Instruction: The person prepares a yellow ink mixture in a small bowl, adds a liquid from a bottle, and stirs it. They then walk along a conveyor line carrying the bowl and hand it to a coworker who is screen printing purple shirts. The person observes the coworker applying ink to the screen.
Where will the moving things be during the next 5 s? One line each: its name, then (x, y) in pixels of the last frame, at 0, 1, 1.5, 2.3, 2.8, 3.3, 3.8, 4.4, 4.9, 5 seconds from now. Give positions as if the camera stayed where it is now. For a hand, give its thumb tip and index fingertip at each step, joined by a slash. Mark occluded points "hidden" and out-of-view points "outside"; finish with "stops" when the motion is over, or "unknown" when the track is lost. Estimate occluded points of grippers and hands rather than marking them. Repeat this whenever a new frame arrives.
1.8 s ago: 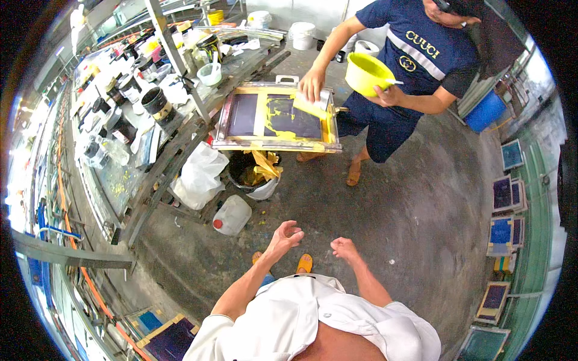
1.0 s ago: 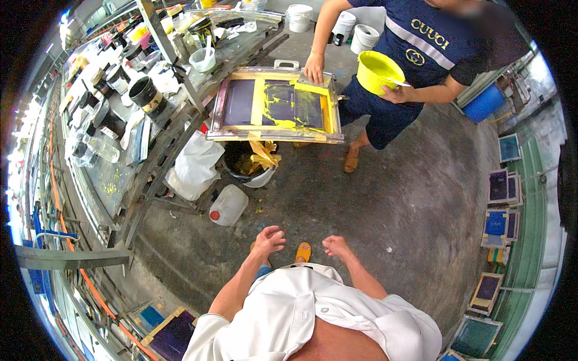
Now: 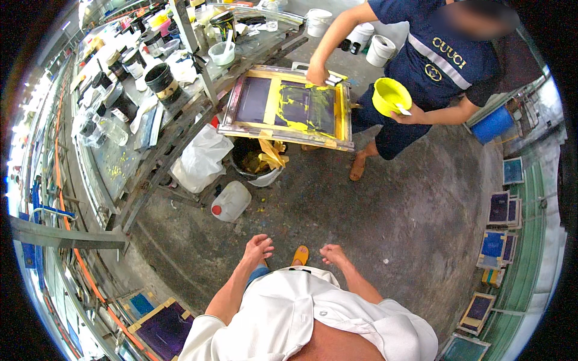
left hand: (269, 239)/(266, 236) (270, 238)/(268, 235) (292, 219)/(292, 218) (288, 226)/(288, 225) (281, 231)/(280, 231) (277, 233)/(277, 233) (274, 236)/(274, 236) stops

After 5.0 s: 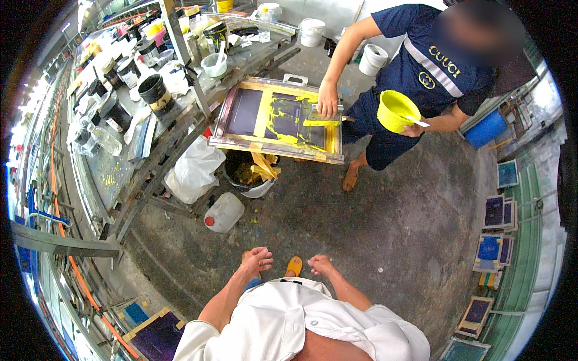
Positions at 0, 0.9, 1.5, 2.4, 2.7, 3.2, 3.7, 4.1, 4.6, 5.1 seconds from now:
yellow ink bowl: (398, 112) (398, 112) (398, 112) (398, 112) (316, 183) (285, 200) (273, 200) (228, 230) (158, 254) (83, 236)
left hand: (265, 249)/(266, 248) (264, 249)/(265, 248) (280, 236)/(281, 235) (302, 187)/(312, 169) (289, 212)/(305, 187) (260, 227)/(277, 211) (231, 227)/(251, 209) (199, 249)/(211, 231) (150, 265)/(155, 250) (94, 251)/(96, 237)
right hand: (307, 261)/(309, 263) (306, 262)/(307, 263) (308, 258)/(308, 259) (336, 214)/(330, 211) (335, 202)/(331, 186) (304, 211)/(296, 194) (288, 246)/(275, 197) (249, 235)/(238, 219) (191, 236)/(185, 224) (119, 150)/(124, 128)

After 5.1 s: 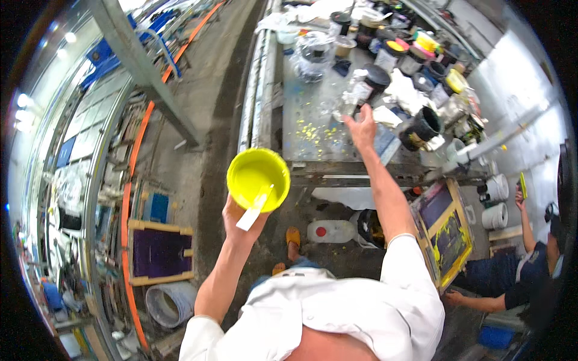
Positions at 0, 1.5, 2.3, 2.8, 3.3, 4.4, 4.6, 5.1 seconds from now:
yellow ink bowl: (258, 180) (312, 150) (326, 158) (328, 159) (321, 154) (264, 156) (239, 173) (188, 241)
white stirring spatula: (253, 212) (253, 212) (253, 212) (253, 212) (253, 212) (253, 212) (253, 212) (198, 269)
clear plastic bottle: (349, 103) (378, 136) (372, 131) (368, 107) (357, 87) (335, 105) (334, 113) (229, 184)
left hand: (235, 188)/(251, 174) (296, 134)/(314, 133) (296, 132)/(317, 134) (296, 139)/(317, 139) (289, 139)/(310, 136) (236, 159)/(250, 147) (212, 183)/(222, 169) (168, 274)/(168, 256)
right hand: (344, 120)/(365, 108) (379, 161)/(386, 125) (390, 152)/(380, 120) (381, 120)/(365, 105) (366, 103)/(349, 89) (333, 115)/(341, 99) (336, 117)/(347, 103) (210, 286)/(181, 290)

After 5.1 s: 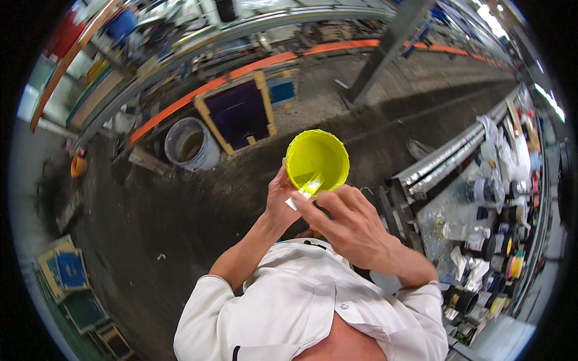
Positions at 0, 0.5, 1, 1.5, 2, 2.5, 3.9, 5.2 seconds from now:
yellow ink bowl: (317, 162) (164, 183) (109, 190) (77, 208) (60, 201) (55, 175) (66, 92) (120, 19)
white stirring spatula: (305, 191) (150, 184) (86, 180) (62, 211) (50, 195) (44, 170) (63, 91) (116, 20)
left hand: (281, 161)/(305, 155) (150, 197)/(156, 184) (104, 205)/(105, 192) (77, 222)/(76, 210) (59, 211)/(60, 203) (53, 183)/(54, 176) (64, 93)/(66, 90) (121, 18)/(122, 17)
right hand: (322, 227)/(307, 203) (162, 232)/(142, 234) (89, 174)/(85, 172) (63, 206)/(61, 205) (50, 187)/(50, 188) (46, 164)/(44, 166) (63, 88)/(62, 88) (114, 18)/(115, 18)

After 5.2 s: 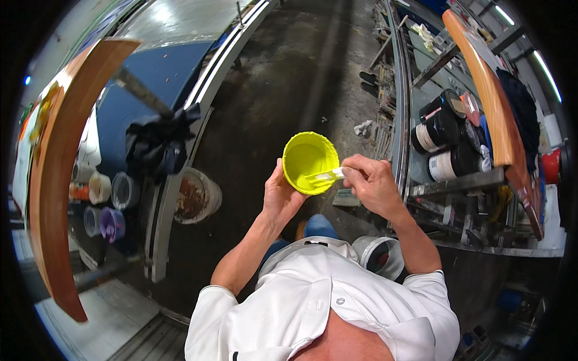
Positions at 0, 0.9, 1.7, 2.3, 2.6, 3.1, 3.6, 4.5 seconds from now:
yellow ink bowl: (311, 163) (332, 27) outside outside outside outside outside outside
white stirring spatula: (330, 175) (341, 8) outside outside outside outside outside outside
left hand: (278, 159)/(297, 153) (315, 22)/(327, 24) outside outside outside outside outside outside
right hand: (346, 170)/(345, 168) (350, 11)/(350, 8) outside outside outside outside outside outside

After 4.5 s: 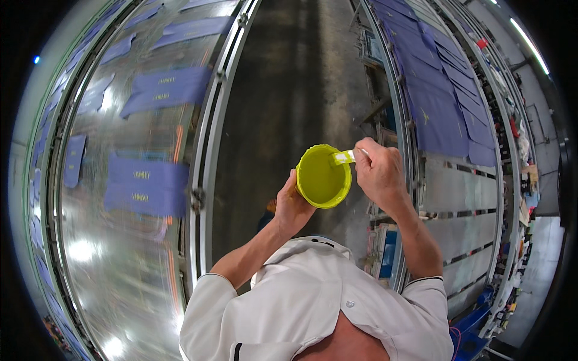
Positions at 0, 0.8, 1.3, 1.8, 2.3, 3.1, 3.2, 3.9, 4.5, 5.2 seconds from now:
yellow ink bowl: (323, 176) (322, 25) outside outside outside outside outside outside outside outside
white stirring spatula: (343, 157) (318, 2) outside outside outside outside outside outside outside outside
left hand: (292, 173)/(312, 168) (304, 22)/(316, 20) outside unknown
right hand: (358, 154)/(359, 154) (326, 5)/(324, 1) outside outside outside outside outside outside outside outside

